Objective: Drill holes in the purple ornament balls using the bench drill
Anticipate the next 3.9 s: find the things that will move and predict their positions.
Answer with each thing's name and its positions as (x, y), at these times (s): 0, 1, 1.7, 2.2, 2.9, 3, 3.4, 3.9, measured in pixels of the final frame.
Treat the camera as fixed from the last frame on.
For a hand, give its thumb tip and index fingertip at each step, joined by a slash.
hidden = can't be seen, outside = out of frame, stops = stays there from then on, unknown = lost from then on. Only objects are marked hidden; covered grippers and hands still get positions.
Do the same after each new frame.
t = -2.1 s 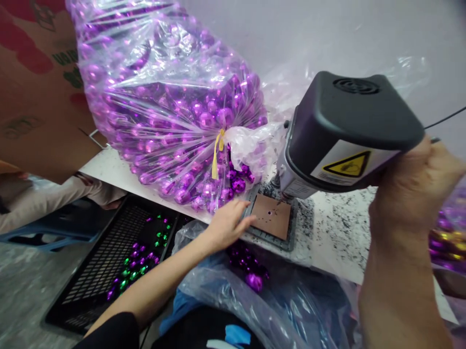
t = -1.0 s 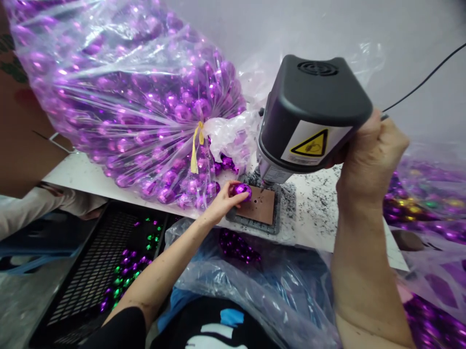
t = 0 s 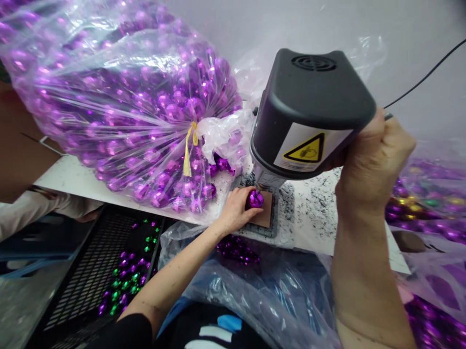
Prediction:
purple ornament ball: (256, 200) (256, 202) (257, 202) (257, 201) (257, 202) (258, 202) (240, 241) hidden
drill feed lever with red knob: (377, 124) (350, 202) (330, 217) (325, 217) (373, 171) (378, 145) (374, 136) (372, 136)
left hand: (262, 209)/(258, 192) (263, 206)/(256, 196) (264, 206)/(257, 196) (263, 206)/(256, 195) (264, 207)/(257, 194) (264, 207)/(257, 193) (250, 250)/(245, 224) (216, 199)/(224, 196)
right hand: (367, 105)/(342, 140) (327, 191)/(318, 189) (308, 201)/(310, 202) (304, 202)/(308, 201) (344, 160)/(331, 165) (367, 121)/(344, 147) (364, 102)/(351, 140) (358, 104)/(352, 139)

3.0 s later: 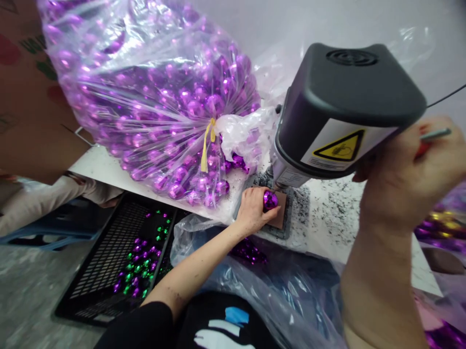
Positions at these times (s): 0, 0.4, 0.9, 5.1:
purple ornament ball: (270, 201) (250, 237) hidden hidden
purple ornament ball: (222, 188) (222, 188) hidden (269, 198)
drill feed lever with red knob: (422, 145) (420, 134) (416, 134) (403, 133)
left hand: (277, 206)/(270, 192) (260, 247)/(256, 222) (228, 194)/(236, 192) (274, 206)/(269, 188)
right hand: (412, 118)/(377, 147) (412, 96)/(387, 139) (404, 98)/(388, 139) unknown

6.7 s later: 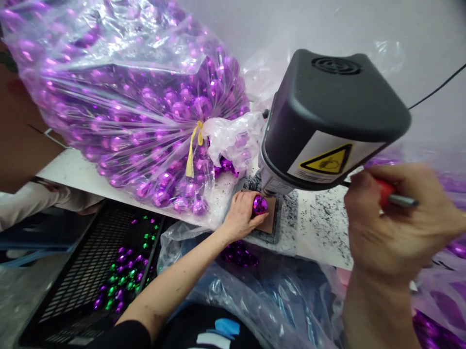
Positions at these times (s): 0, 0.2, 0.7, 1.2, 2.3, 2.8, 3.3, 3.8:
purple ornament ball: (260, 206) (259, 205) (260, 205) (260, 205) (260, 205) (251, 249) hidden hidden
drill feed lever with red knob: (382, 193) (363, 211) (344, 224) (336, 226) hidden (396, 143) (385, 140) (375, 137)
left hand: (264, 212)/(261, 197) (264, 212)/(261, 197) (266, 212)/(261, 197) (265, 212)/(261, 197) (266, 213)/(261, 195) (260, 261)/(258, 231) (222, 175)/(229, 172) (238, 201)/(236, 181)
right hand: (354, 174)/(350, 181) (339, 199)/(337, 202) (321, 211)/(320, 204) (315, 212)/(317, 207) unknown

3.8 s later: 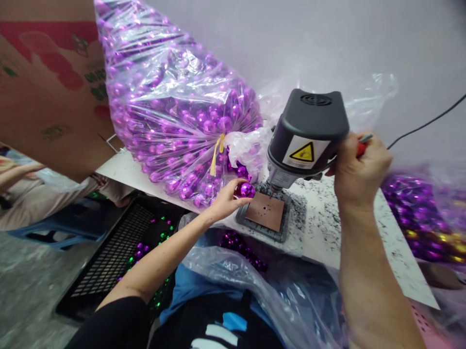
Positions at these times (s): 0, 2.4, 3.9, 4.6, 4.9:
purple ornament ball: (247, 191) (269, 206) stops
drill feed lever with red knob: (360, 147) hidden (384, 148) (381, 180) (359, 211)
left hand: (250, 199)/(249, 183) (276, 213)/(271, 200) stops

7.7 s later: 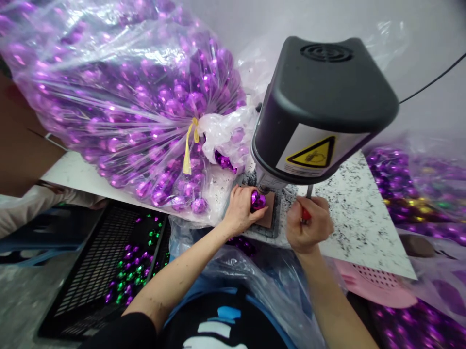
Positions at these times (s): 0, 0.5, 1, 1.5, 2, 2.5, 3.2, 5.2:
purple ornament ball: (258, 201) (259, 199) (259, 201) (224, 262) hidden hidden hidden hidden
purple ornament ball: hidden hidden hidden hidden hidden hidden (213, 204) (223, 205)
drill feed lever with red knob: (306, 214) (385, 133) (381, 136) stops
large tied bag of purple balls: (130, 105) (130, 105) (130, 105) (130, 105) (130, 105) (136, 101) (131, 92) (121, 97)
open clear plastic bag: (252, 269) (252, 269) (255, 277) (243, 305) (243, 290) (243, 290) (243, 290) (249, 273)
left hand: (264, 206)/(258, 194) (264, 205)/(259, 191) (266, 212)/(262, 191) (236, 269)/(226, 253) (227, 278)/(227, 255) (153, 207)/(132, 197) (187, 189)/(184, 181) (219, 202)/(218, 187)
right hand: (293, 203)/(296, 199) (375, 132)/(352, 144) (249, 302)/(238, 296) outside/(222, 337) unknown

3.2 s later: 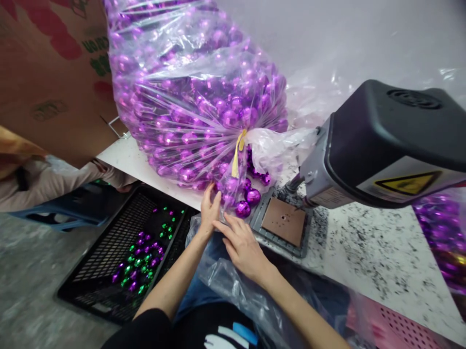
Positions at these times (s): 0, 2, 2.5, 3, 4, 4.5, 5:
purple ornament ball: (243, 209) (259, 212) (260, 202) (264, 209) (272, 216) (280, 214) (287, 214)
large tied bag of purple balls: (193, 99) (201, 104) stops
left hand: (219, 190)/(216, 182) (261, 208)/(256, 194) (271, 205)/(262, 193) (271, 210)/(263, 196) (280, 224)/(270, 203) (288, 223)/(284, 204) (293, 225)/(292, 207)
right hand: (228, 238)/(215, 221) (249, 308)/(238, 276) (335, 232)/(327, 224) (314, 213)/(318, 205) unknown

